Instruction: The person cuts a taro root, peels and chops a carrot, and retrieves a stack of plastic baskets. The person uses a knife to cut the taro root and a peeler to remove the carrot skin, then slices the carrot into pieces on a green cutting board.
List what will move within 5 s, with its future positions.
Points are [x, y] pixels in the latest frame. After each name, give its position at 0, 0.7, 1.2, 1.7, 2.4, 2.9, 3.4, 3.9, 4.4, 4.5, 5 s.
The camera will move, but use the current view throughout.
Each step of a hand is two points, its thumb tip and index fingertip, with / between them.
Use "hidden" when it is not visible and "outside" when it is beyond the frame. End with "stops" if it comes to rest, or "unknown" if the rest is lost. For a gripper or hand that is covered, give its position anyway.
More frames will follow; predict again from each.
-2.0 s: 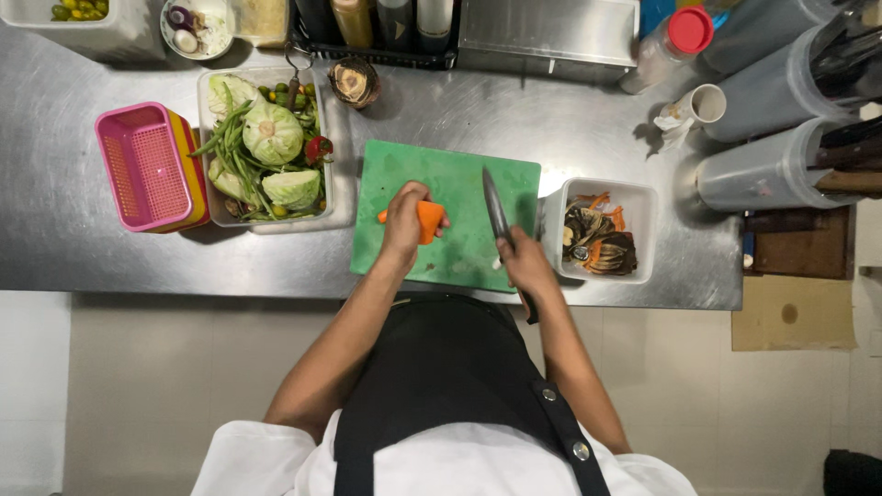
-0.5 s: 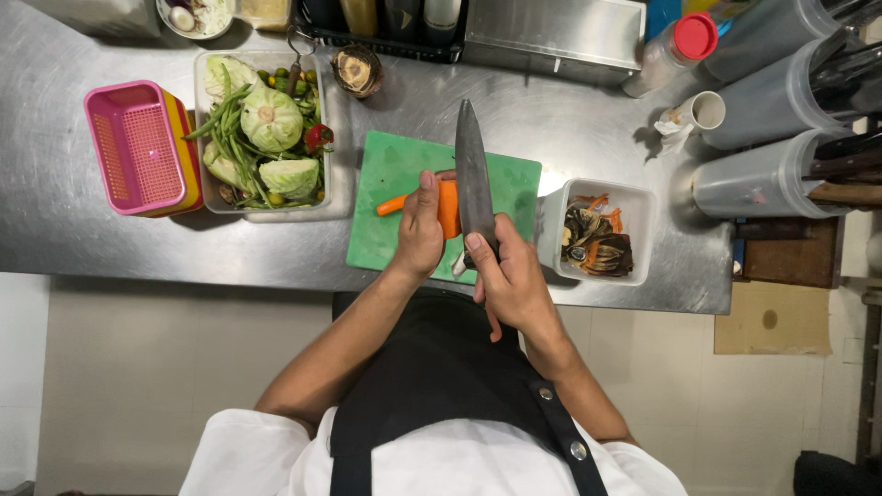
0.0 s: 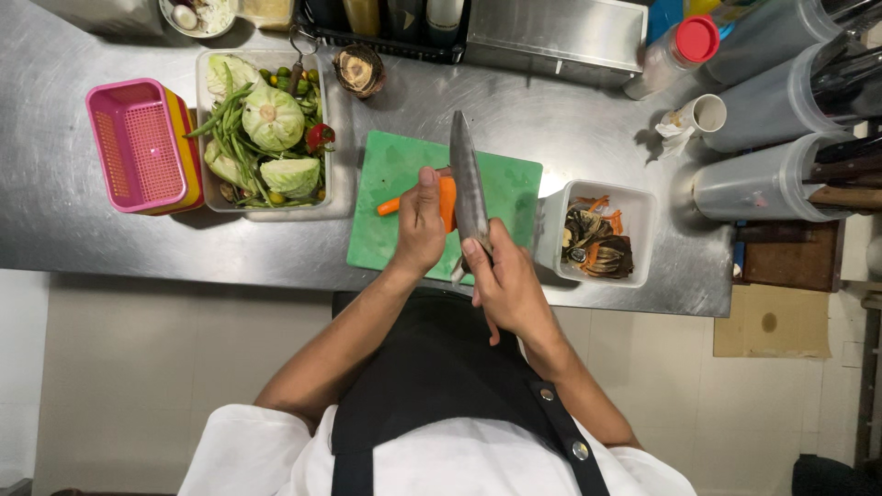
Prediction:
chef's knife: [473, 209] [470, 206] [463, 209] [460, 205] [459, 206] [476, 199] [476, 201] [480, 207] [452, 172] stops
thick carrot piece: [445, 203] [443, 199] [435, 188] [435, 193] [433, 190] [434, 190] [401, 160] [401, 163] [436, 174] stops
left hand: [426, 175]/[470, 183] [420, 165]/[464, 184] [415, 152]/[462, 168] [410, 158]/[452, 186] [405, 157]/[447, 172] [415, 160]/[453, 166] [425, 166]/[420, 155] [397, 139]/[409, 146] [414, 149]/[444, 148] stops
right hand: [468, 239]/[476, 250] [465, 235]/[474, 239] [456, 235]/[467, 245] [453, 232]/[459, 241] [453, 232]/[454, 236] [472, 228]/[463, 219] [469, 214]/[467, 214] [472, 217]/[474, 217] [450, 198]/[454, 193] stops

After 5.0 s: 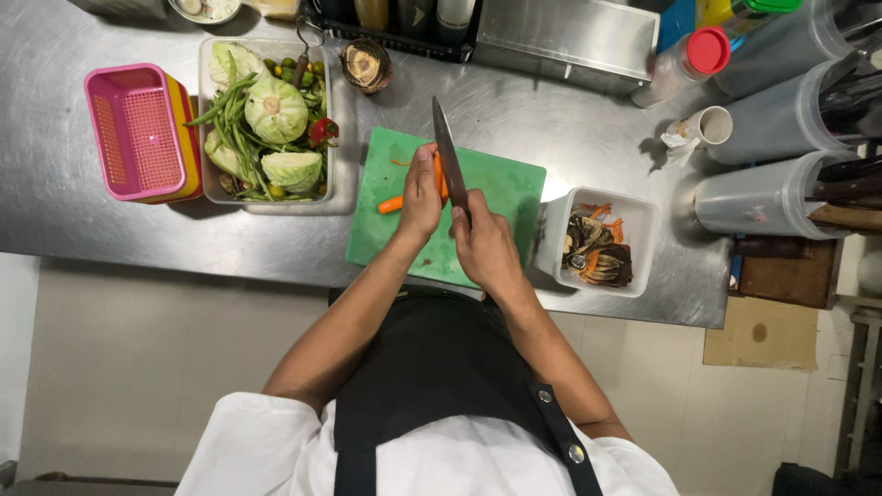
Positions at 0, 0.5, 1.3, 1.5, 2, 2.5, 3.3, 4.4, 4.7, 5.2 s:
chef's knife: [453, 182] [451, 187] [450, 226] [449, 227] [443, 231] [498, 203] [470, 187] [468, 181] [467, 186] [457, 205]
thick carrot piece: [440, 176] [435, 175] [420, 149] [420, 149] [411, 152] [441, 178] [445, 196] [452, 198] [448, 196] [436, 183]
left hand: [420, 151]/[448, 150] [413, 145]/[442, 145] [400, 132]/[428, 130] [399, 130]/[428, 128] [383, 124]/[417, 123] [417, 151]/[457, 140] [425, 176]/[463, 154] [434, 174]/[464, 158] [430, 167]/[463, 154] [417, 153]/[447, 138]
right hand: [454, 210]/[459, 205] [452, 216]/[459, 214] [460, 256]/[469, 255] [462, 260]/[470, 258] [465, 269]/[468, 265] [494, 231]/[493, 239] [466, 214]/[471, 228] [464, 204]/[469, 210] [464, 210]/[467, 219] [455, 228]/[461, 241]

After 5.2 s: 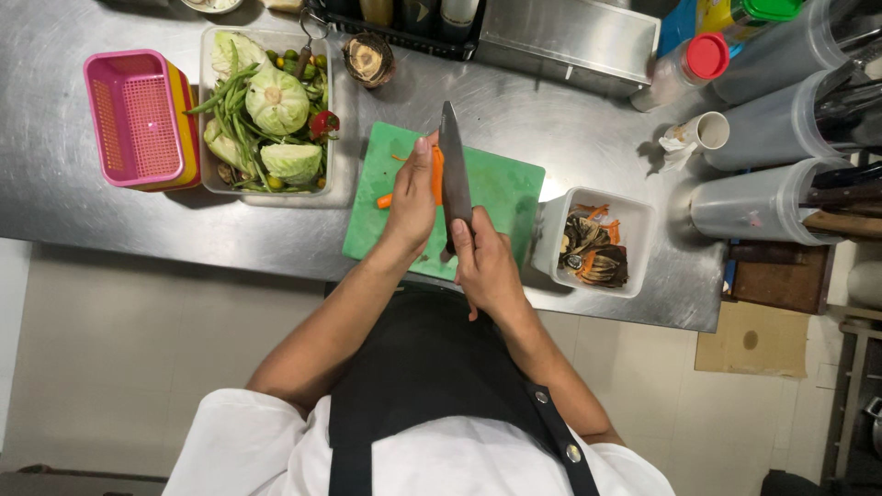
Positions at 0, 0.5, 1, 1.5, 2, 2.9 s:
chef's knife: [458, 197] [457, 199] [452, 197] [463, 197] [458, 194] [432, 191]
thick carrot piece: [437, 175] [437, 178] [430, 179] [443, 188] [428, 194] [419, 190]
left hand: [419, 144]/[450, 131] [417, 146]/[449, 132] [410, 148]/[448, 142] [431, 159]/[454, 151] [417, 164]/[442, 165] [409, 161]/[418, 167]
right hand: [455, 220]/[461, 234] [454, 223]/[457, 235] [455, 223]/[447, 231] [468, 216]/[455, 219] [461, 211]/[453, 218] [436, 212]/[441, 220]

